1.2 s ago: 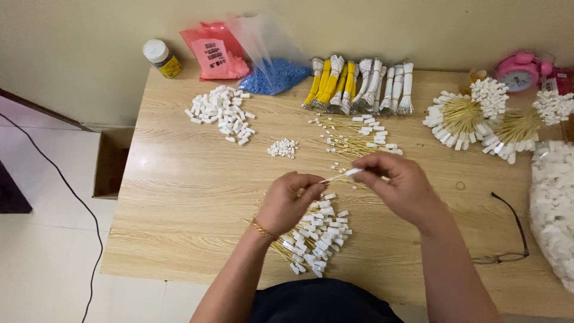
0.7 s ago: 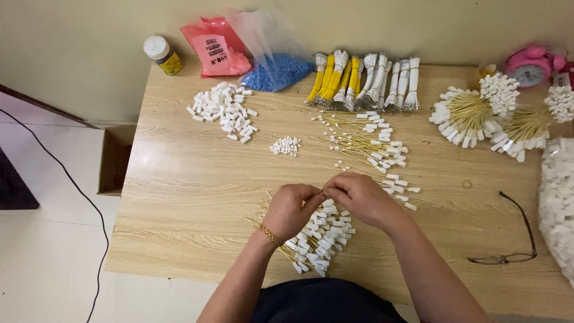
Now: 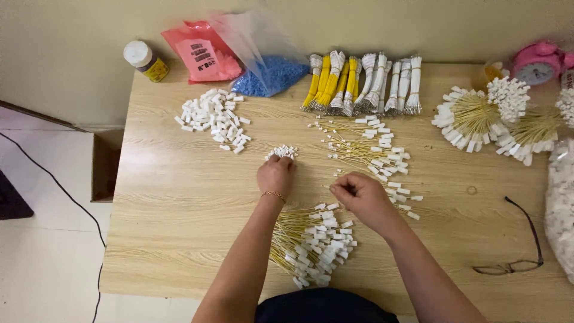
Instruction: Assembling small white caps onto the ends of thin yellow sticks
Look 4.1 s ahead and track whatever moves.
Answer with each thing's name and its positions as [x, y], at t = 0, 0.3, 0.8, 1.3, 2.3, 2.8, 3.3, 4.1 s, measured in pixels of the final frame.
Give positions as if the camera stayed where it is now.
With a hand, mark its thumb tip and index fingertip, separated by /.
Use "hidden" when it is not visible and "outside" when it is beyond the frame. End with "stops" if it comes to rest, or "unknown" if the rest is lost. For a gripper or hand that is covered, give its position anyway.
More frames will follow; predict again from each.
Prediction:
thin yellow stick with white end piece: [334, 188] [333, 182] [328, 204] [330, 207] [328, 201] stops
left hand: [293, 166]/[290, 164] [308, 176]/[306, 172] [310, 197]/[314, 188] [311, 201]/[318, 192] [314, 197]/[318, 190] [310, 192]/[316, 185] [313, 193]/[318, 187] [316, 195]/[319, 188]
right hand: [336, 191]/[336, 191] [334, 185]/[335, 185] [330, 205]/[331, 208] [331, 213]/[333, 218] [327, 204]/[329, 208] [334, 203]/[324, 207] [328, 208]/[331, 206] [328, 200]/[331, 201]

